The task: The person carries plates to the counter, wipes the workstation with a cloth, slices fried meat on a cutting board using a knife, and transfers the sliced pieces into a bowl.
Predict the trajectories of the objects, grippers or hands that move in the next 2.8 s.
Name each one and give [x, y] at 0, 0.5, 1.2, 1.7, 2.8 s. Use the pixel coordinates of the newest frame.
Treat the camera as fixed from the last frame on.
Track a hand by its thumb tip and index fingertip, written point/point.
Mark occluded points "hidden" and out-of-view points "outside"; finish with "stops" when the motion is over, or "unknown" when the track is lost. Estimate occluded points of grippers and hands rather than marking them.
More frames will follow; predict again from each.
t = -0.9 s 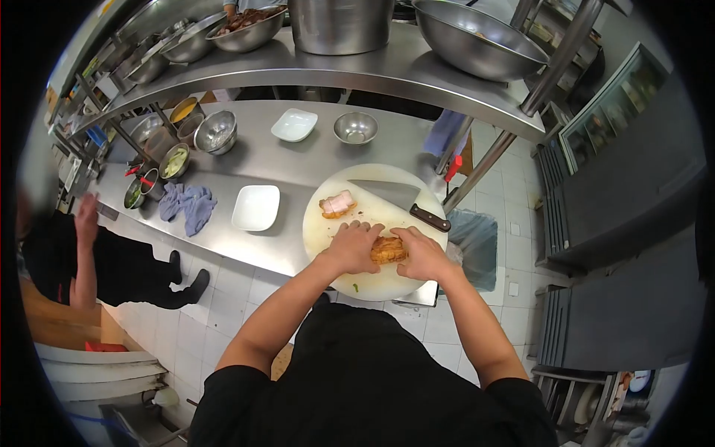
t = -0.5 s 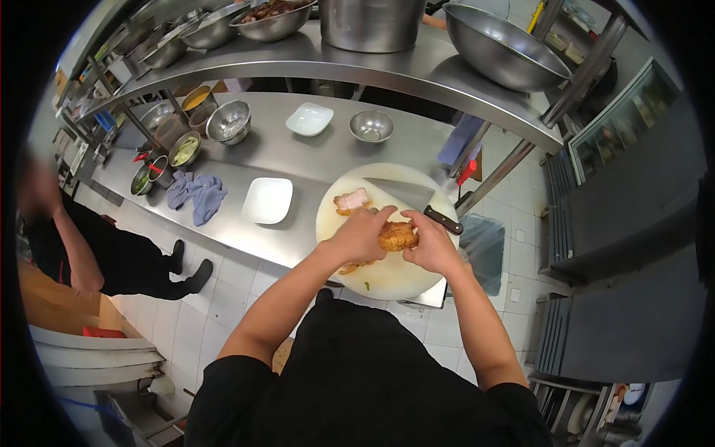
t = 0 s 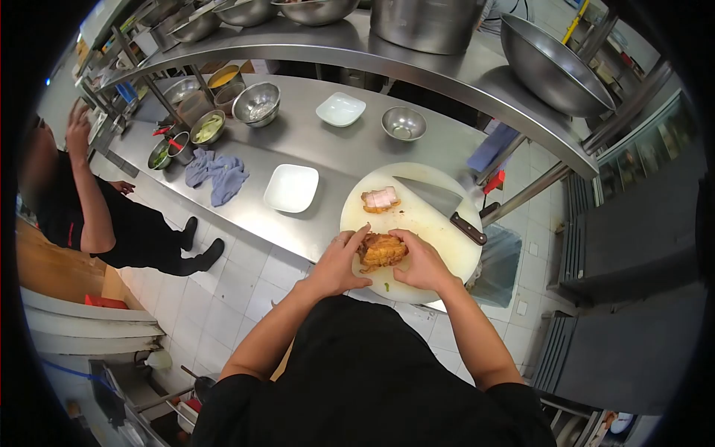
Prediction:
sliced golden fried meat: [382, 250] [381, 233] [381, 194] [350, 179] [287, 182]
left hand: [369, 274]/[368, 222] [367, 248]/[366, 204] [369, 213]/[367, 175] [339, 199]/[332, 159] [277, 190]/[278, 180]
right hand: [395, 267]/[393, 230] [390, 248]/[396, 211] [390, 209]/[395, 174] [357, 190]/[363, 155] [294, 191]/[296, 173]

